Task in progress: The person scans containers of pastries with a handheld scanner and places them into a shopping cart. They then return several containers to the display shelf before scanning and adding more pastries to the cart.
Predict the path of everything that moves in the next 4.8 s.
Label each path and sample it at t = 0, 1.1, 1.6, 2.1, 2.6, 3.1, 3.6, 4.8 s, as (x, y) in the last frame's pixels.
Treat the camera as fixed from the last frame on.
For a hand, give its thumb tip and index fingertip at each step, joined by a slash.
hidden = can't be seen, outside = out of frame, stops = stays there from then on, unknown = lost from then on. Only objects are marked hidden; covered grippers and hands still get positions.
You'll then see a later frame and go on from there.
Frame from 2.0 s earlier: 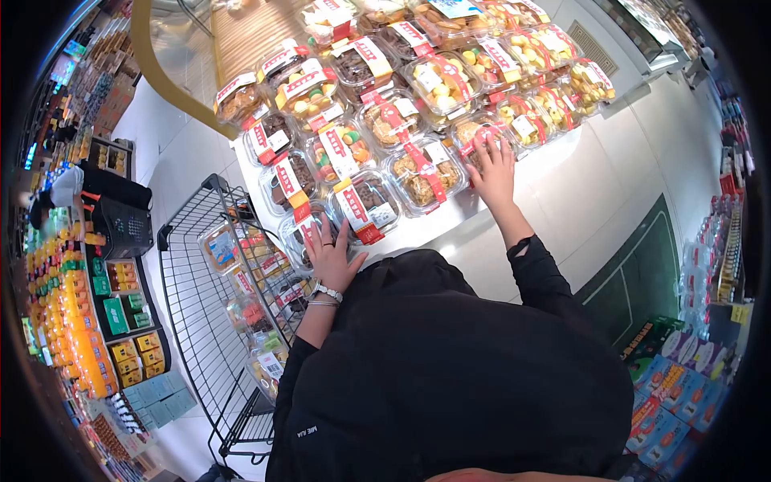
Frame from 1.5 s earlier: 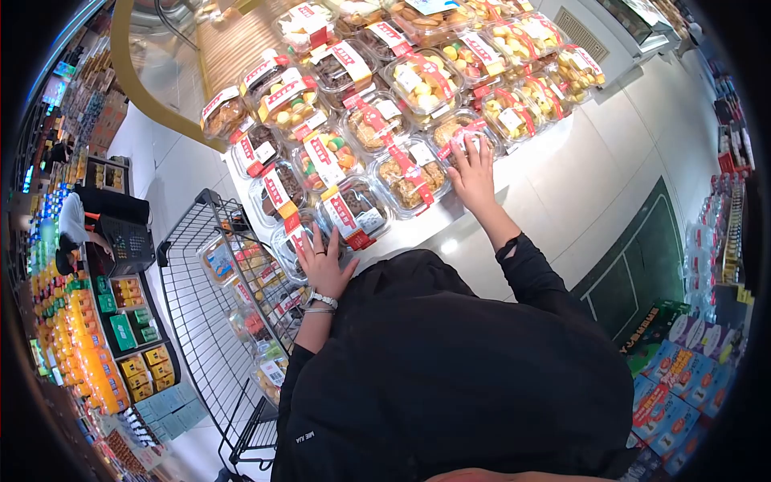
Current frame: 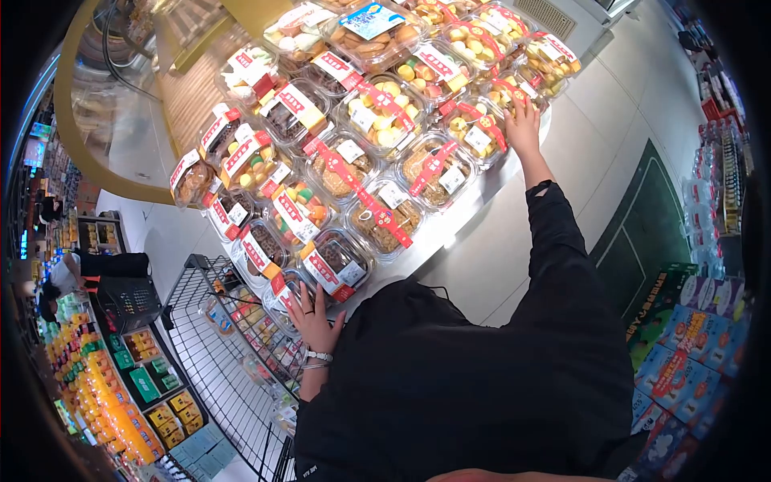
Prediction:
red-ribbon box of yellow swirl cookies: hidden (248, 313) (248, 313) (245, 313) (253, 304) (268, 327) (233, 362) (326, 194)
right hand: (505, 111)/(513, 96) (283, 329)/(268, 328) (227, 342)/(225, 334) (245, 328)/(230, 313) (250, 319)/(232, 295) (253, 338)/(253, 323) (233, 371)/(215, 346) (341, 183)/(345, 157)

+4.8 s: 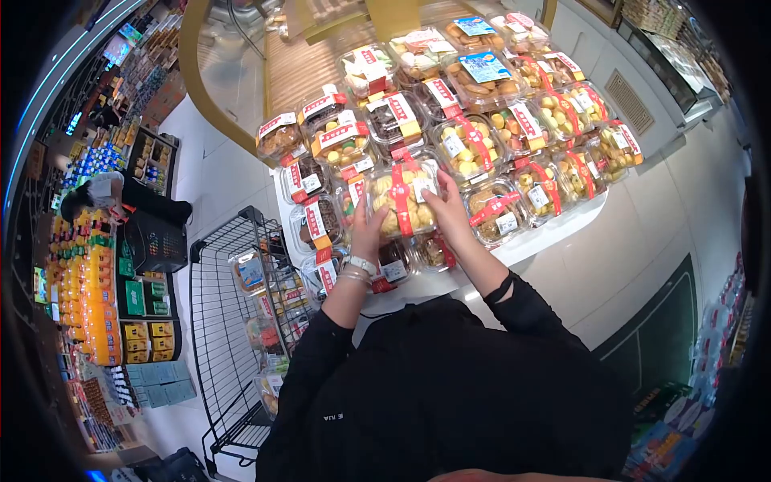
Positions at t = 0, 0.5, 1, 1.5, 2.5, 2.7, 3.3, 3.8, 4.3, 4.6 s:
black wire shopping cart: (245, 325) (245, 325) (245, 325) (245, 325) (234, 378) (233, 383) (232, 387) (240, 375) (247, 378) (253, 382)
red-ribbon box of yellow swirl cookies: (401, 196) (410, 170) (413, 167) (412, 167) (412, 167) (412, 167) (412, 167) (412, 167) (412, 167) hidden
left hand: (386, 208)/(373, 194) (398, 177)/(375, 174) (402, 176)/(391, 174) (303, 327)/(265, 317) (273, 397)/(269, 395) (267, 410)/(263, 407) (254, 425)/(259, 427) (263, 437)/(259, 433) (228, 408)/(221, 405) (218, 369)/(220, 372)
right hand: (423, 190)/(431, 171) (423, 193)/(437, 167) (435, 193)/(448, 163) (436, 230)/(437, 195) (321, 346)/(311, 332) unknown

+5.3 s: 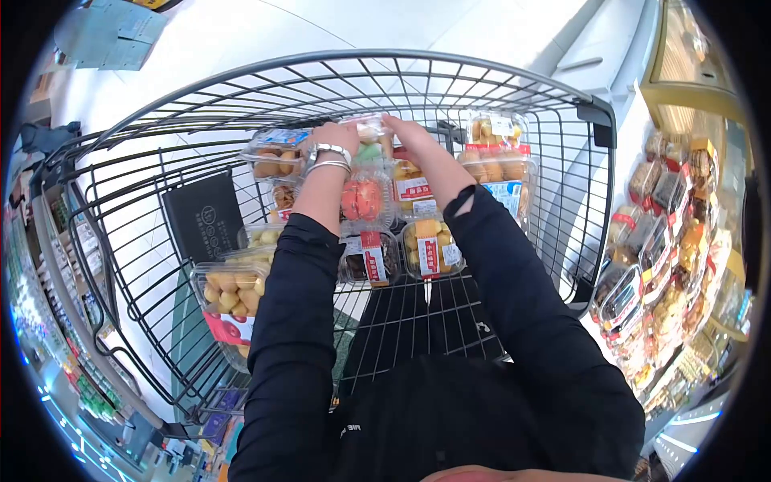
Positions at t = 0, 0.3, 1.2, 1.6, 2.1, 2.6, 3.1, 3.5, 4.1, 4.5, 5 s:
clear box of pastel cone sweets: (367, 140) (376, 137) (293, 275) (237, 291) (223, 304) (216, 320) (223, 320) (226, 331) (247, 315) (254, 310) (260, 294)
blue-label box of round brown biscuits: (496, 187) (496, 187) (492, 192) (486, 203) (404, 297) (447, 182) (378, 150) (370, 145) (375, 138) stops
red-ribbon box of small yellow pastries: (495, 133) (495, 133) (495, 133) (495, 133) (495, 133) (495, 133) (495, 133) (495, 133) (500, 151) (489, 151) (507, 210)
left hand: (351, 124)/(326, 133) (377, 126)/(344, 130) (278, 304)/(317, 266) (248, 305)/(272, 270) (236, 324)/(242, 273) (229, 319)/(239, 286) (233, 319)/(243, 279) (227, 316)/(254, 282) (257, 315)/(289, 294) (270, 310)/(308, 297) (260, 332)/(302, 297)
right hand: (381, 115)/(382, 125) (401, 114)/(395, 121) (531, 177)/(543, 166) (505, 204)/(520, 172) (424, 291)/(419, 246) (491, 190)/(472, 179) (411, 121)/(406, 138) (398, 117)/(403, 131) (514, 172)/(529, 175) (512, 164)/(514, 163) (551, 216)/(529, 199)

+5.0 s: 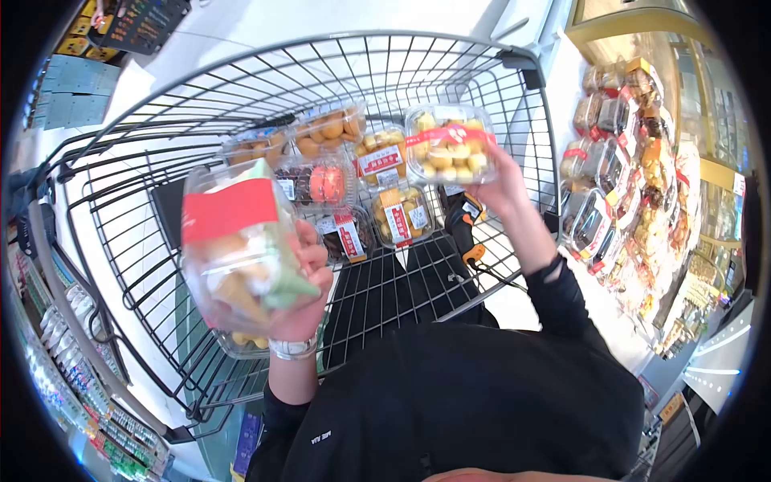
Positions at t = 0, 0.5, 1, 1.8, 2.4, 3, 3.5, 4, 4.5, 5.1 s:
clear box of pastel cone sweets: (245, 245) (421, 274) (652, 230) (647, 138) (640, 134) stops
red-ribbon box of small yellow pastries: (449, 145) (634, 289) (656, 271) (640, 214) (647, 214) (648, 204) stops
left hand: (246, 261)/(280, 221) (414, 298)/(467, 223) (661, 223)/(652, 219) (653, 123)/(646, 120) (648, 124)/(634, 112) (649, 117)/(636, 109) (651, 101)/(625, 64) (649, 105)/(635, 76) (663, 115)/(648, 84) (479, 165)/(441, 141)
right hand: (489, 139)/(469, 134) (649, 272)/(643, 249) (661, 291)/(657, 272) (650, 235)/(645, 224) (655, 242)/(648, 238) (659, 246)/(650, 233) (661, 239)/(656, 227) (660, 240)/(654, 230) (657, 255)/(656, 246) (649, 283)/(651, 277)

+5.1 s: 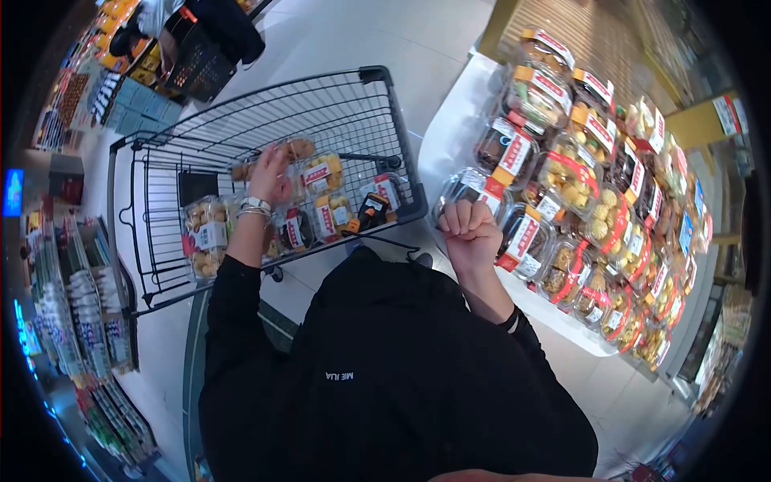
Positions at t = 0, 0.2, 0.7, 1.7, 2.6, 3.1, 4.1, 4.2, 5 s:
red-label box of dark chocolate pastries: (382, 193) (382, 193) (370, 191) (357, 198) (356, 155) (529, 284) (626, 334) (628, 333) (632, 326)
red-and-white-label box of yellow cookies: (333, 216) (333, 216) (330, 216) (328, 218) (314, 208) (307, 167) (576, 295) (584, 298) (592, 289)
left hand: (279, 151)/(275, 145) (305, 196)/(305, 190) (318, 210)/(314, 214) (322, 211)/(308, 209) (316, 220)/(304, 189) (264, 181)/(283, 157) (585, 263)/(582, 260) (595, 271)/(589, 261) (600, 265)/(589, 263)
right hand: (469, 235)/(477, 230) (406, 206)/(415, 202) (378, 187)/(391, 179) (356, 200)/(372, 178) (366, 167)/(397, 148) (562, 281)/(549, 252) (645, 349)/(644, 337) (647, 345)/(645, 334) (644, 357)/(639, 360)

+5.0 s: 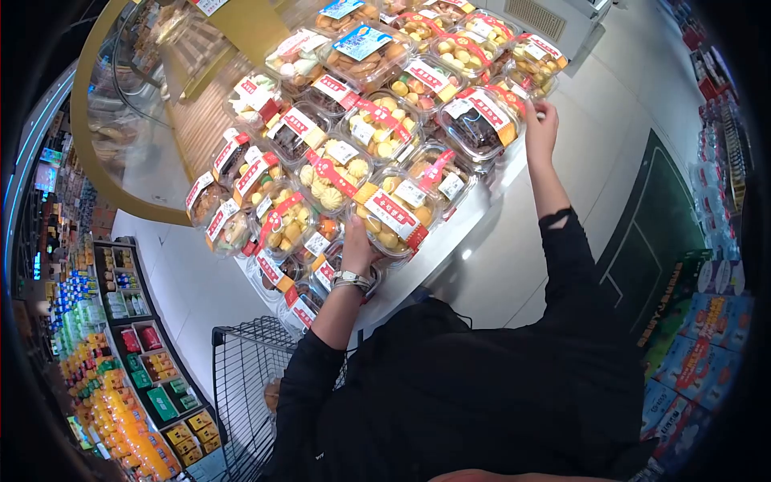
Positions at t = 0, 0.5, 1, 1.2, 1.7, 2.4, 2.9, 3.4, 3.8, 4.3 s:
red-label box of dark chocolate pastries: (477, 124) (477, 123) (480, 120) (485, 121) (525, 86) (517, 82) (513, 81) (513, 81) hidden hidden
red-and-white-label box of yellow cookies: (394, 212) (429, 201) (439, 190) (441, 189) (483, 136) (481, 121) (479, 123) (479, 123) hidden hidden
red-and-white-label box of yellow biscuits: (295, 381) (295, 381) (295, 381) (295, 381) (295, 381) (295, 381) (295, 381) (295, 381) (296, 382) (313, 360)
left hand: (355, 213)/(367, 211) (385, 199)/(393, 193) (396, 187)/(409, 189) (396, 187)/(410, 188) (451, 130)/(459, 137) (451, 116)/(452, 122) (390, 181)/(411, 171) outside outside (304, 411)/(316, 410)
right hand: (525, 100)/(534, 104) (503, 131)/(507, 144) (500, 137)/(500, 145) (510, 139)/(507, 144) (548, 101)/(546, 104) (535, 98)/(535, 105) (559, 164)/(555, 154) (293, 384)/(294, 379) (275, 402)/(277, 401) (294, 375)/(296, 359)

